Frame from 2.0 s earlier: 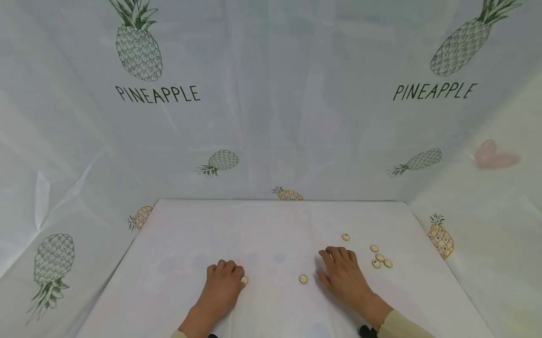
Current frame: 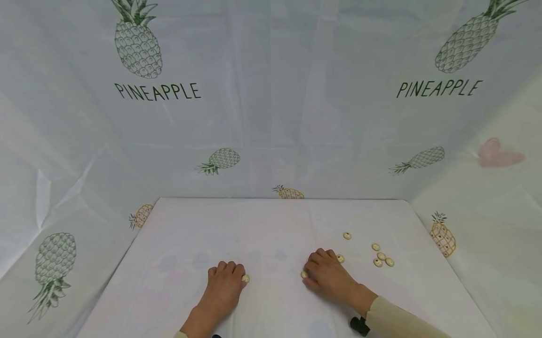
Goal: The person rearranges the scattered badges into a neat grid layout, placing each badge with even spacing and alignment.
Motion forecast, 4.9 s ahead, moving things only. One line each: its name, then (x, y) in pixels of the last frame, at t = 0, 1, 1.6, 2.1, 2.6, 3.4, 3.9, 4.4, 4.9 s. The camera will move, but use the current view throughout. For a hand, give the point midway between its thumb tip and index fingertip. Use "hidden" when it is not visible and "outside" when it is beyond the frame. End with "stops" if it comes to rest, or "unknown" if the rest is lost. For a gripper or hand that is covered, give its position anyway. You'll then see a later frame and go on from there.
round cream badge: (304, 274) (306, 261) (310, 233) (305, 229) stops
right hand: (307, 280) (311, 264) (316, 235) (310, 232) (308, 231) (310, 233) (312, 234) (326, 245) (348, 269)

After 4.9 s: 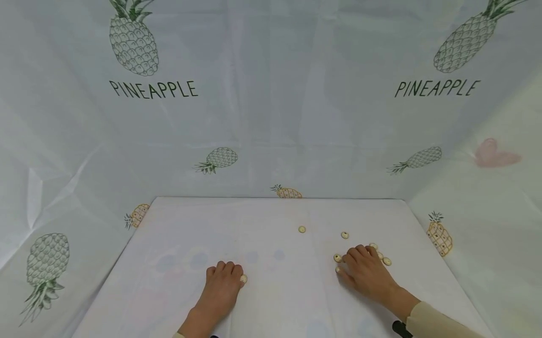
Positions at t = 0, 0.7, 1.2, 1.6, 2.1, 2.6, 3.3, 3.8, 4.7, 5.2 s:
round cream badge: (338, 269) (340, 270) (338, 270) (338, 270) (334, 268) (321, 242) (299, 229) (285, 228) stops
right hand: (346, 269) (344, 276) (343, 274) (344, 276) (339, 271) (326, 245) (304, 231) (289, 231) (289, 233) (302, 225)

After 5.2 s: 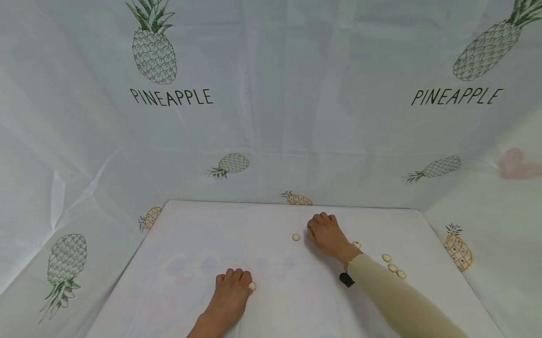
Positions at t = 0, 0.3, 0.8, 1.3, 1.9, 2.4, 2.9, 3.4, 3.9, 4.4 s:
round cream badge with dark mark: (349, 268) (349, 268) (349, 268) (348, 268) (347, 267) (339, 261) (326, 251) (312, 244) (302, 239) (290, 236)
right hand: (313, 232) (329, 237) (354, 260) (352, 273) (352, 272) (345, 264) (332, 254) (317, 247) (307, 241) (293, 239)

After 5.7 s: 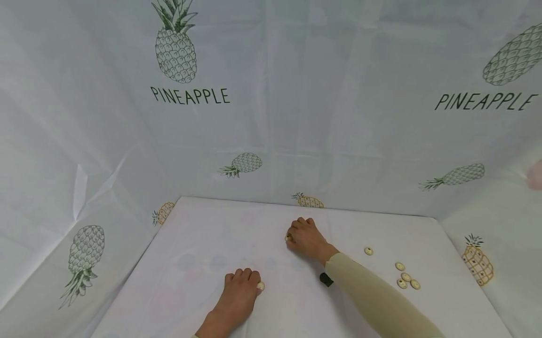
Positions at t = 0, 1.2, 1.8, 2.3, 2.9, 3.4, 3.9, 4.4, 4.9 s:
round cream badge with dark mark: (368, 251) hidden (369, 251) (367, 251) (366, 251) (365, 249) (357, 250) (342, 252) (328, 254)
right hand: (290, 242) (372, 245) (374, 253) (373, 255) (371, 256) (371, 253) (363, 253) (347, 255) (332, 256)

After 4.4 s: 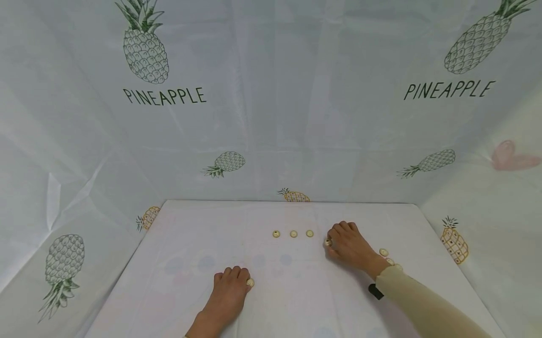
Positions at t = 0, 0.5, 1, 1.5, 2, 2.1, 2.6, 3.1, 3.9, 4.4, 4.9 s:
round cream badge with dark mark: (328, 243) (314, 246) stops
right hand: (333, 246) (319, 248) (317, 250) (318, 251) (318, 251) (317, 251) (317, 251) (316, 252) (348, 244) (390, 260) (397, 275)

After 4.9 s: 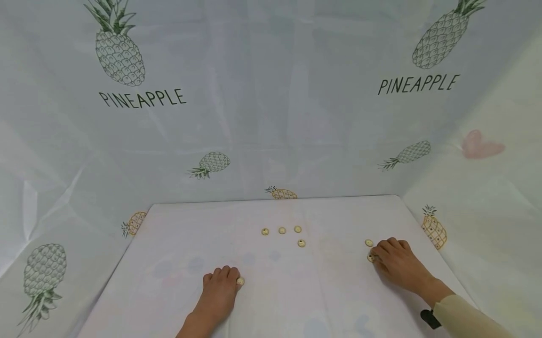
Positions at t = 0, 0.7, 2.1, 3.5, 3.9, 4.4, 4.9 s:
round cream badge with dark mark: (371, 257) (362, 257) (313, 241) (282, 244) stops
right hand: (380, 262) (368, 262) (317, 243) (286, 246) (286, 246) (288, 246) (306, 241)

